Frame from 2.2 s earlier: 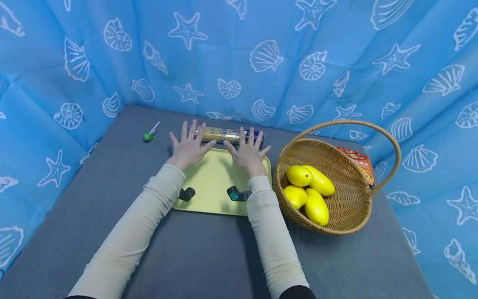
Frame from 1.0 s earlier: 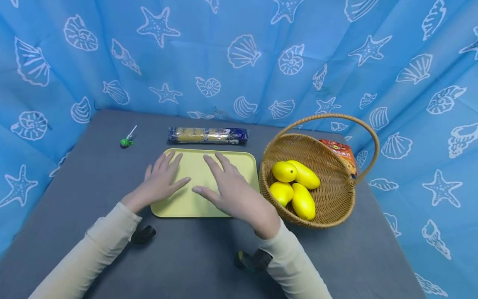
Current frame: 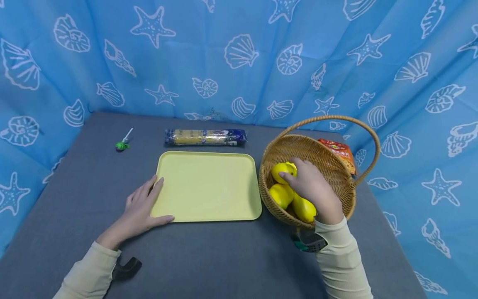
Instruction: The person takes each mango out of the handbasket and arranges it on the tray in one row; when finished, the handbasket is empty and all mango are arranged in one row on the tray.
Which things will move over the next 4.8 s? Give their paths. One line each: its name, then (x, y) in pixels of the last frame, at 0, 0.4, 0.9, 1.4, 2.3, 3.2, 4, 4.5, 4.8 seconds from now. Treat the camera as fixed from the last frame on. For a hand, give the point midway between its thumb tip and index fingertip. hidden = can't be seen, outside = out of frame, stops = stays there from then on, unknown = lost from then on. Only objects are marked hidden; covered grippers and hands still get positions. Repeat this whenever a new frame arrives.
yellow mango: (283, 173) (283, 173) (283, 173) (289, 173) (216, 176) (177, 169) (172, 169) stops
right hand: (291, 167) (289, 168) (290, 169) (295, 172) (223, 181) (180, 169) (172, 178) stops

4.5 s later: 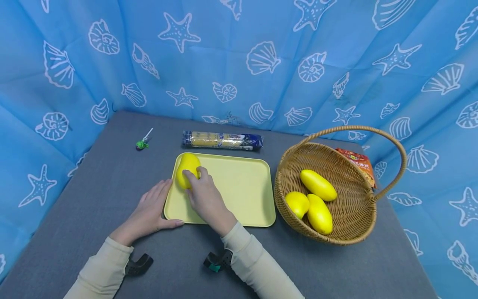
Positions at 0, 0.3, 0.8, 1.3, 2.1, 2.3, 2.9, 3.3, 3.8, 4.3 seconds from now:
right hand: (190, 181) (193, 181) (192, 181) (191, 180) (275, 185) (297, 179) (323, 176) (322, 179) (322, 183) (323, 183)

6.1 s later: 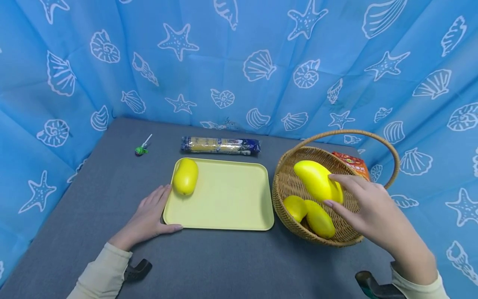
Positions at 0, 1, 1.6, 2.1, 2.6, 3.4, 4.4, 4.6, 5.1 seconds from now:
yellow mango: (318, 182) (263, 177) (237, 175) (219, 179) (214, 177) (210, 176) stops
right hand: (331, 190) (278, 187) (246, 184) (228, 181) (222, 178) (212, 178) stops

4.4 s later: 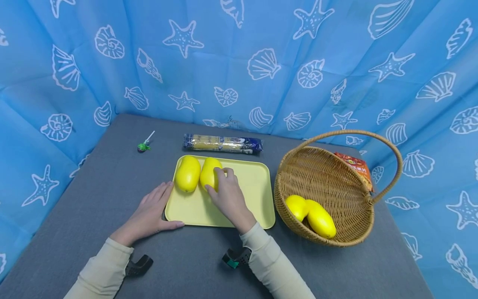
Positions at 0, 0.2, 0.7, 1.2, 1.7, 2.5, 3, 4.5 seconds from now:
yellow mango: (320, 218) (320, 218) (320, 218) (320, 218) (320, 219) (319, 219) (319, 219) (322, 207)
right hand: (215, 177) (215, 177) (216, 177) (236, 178) (296, 190) (324, 208) (322, 211) (329, 204)

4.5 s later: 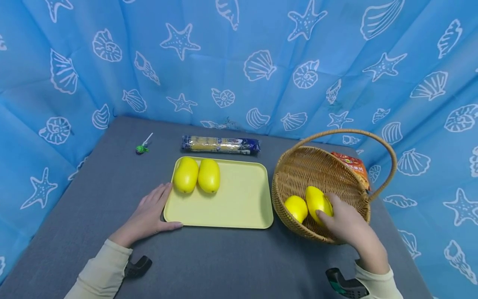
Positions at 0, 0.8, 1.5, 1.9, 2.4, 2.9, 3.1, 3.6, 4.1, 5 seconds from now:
yellow mango: (319, 205) (316, 181) (294, 176) (286, 175) (262, 175) (242, 180) (240, 182) (235, 182) (232, 179) (230, 177)
right hand: (325, 202) (327, 182) (303, 180) (295, 179) (270, 180) (248, 183) (245, 185) (240, 185) (236, 181) (232, 180)

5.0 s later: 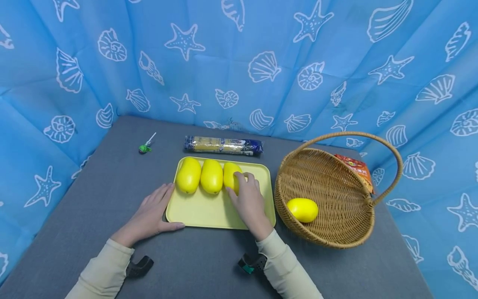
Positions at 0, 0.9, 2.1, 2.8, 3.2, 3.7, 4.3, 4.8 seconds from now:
right hand: (235, 181) (237, 184) (267, 183) (312, 192) (312, 200) (308, 201) (305, 202) (303, 197)

